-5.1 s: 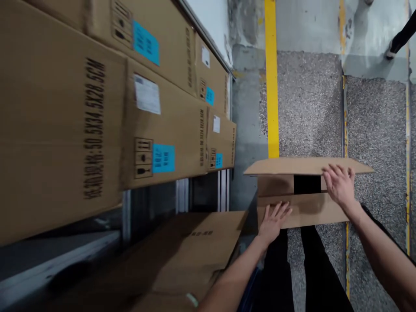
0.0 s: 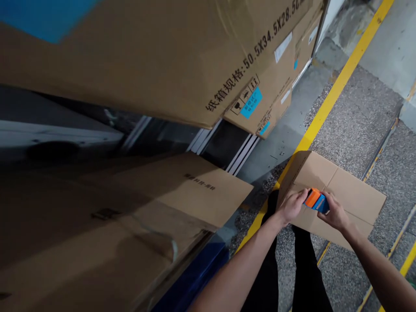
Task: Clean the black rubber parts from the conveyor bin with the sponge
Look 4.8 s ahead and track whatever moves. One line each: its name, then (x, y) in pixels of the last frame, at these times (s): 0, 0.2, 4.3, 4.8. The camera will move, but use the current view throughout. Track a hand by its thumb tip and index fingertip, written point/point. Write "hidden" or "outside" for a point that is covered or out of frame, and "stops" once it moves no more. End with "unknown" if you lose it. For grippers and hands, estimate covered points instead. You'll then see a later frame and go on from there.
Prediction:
plain brown cardboard box: (333, 198) (333, 198) (332, 197) (355, 200)
orange and blue tape dispenser: (317, 200) (314, 201) (390, 228) (367, 218)
right hand: (320, 210)/(318, 192) (319, 210)/(316, 191) (396, 235)/(392, 228) (367, 218)/(365, 216)

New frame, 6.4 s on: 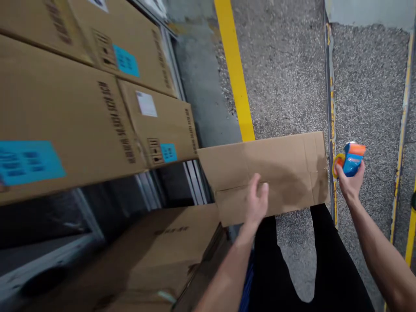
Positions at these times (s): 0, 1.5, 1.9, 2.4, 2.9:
plain brown cardboard box: (266, 178) (273, 170) (276, 167) (282, 163) (300, 158)
orange and blue tape dispenser: (351, 160) (347, 160) (341, 162) (345, 161) (349, 160)
left hand: (265, 182)/(259, 173) (279, 173)/(275, 170) (285, 171)/(275, 168) (289, 170)/(279, 167) (308, 165)/(297, 156)
right hand: (339, 169)/(356, 160) (357, 167)/(347, 154) (348, 165)/(340, 153) unknown

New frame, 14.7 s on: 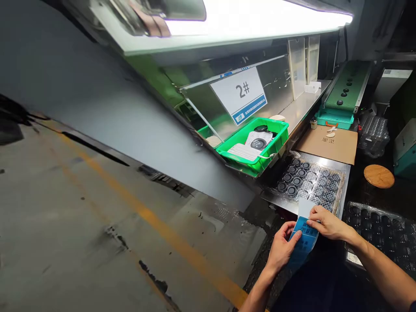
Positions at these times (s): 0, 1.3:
sheet of blue labels: (304, 232) (317, 205)
left hand: (302, 231)/(301, 228) (306, 202)/(312, 218)
right hand: (307, 222)/(309, 229) (319, 188)/(320, 197)

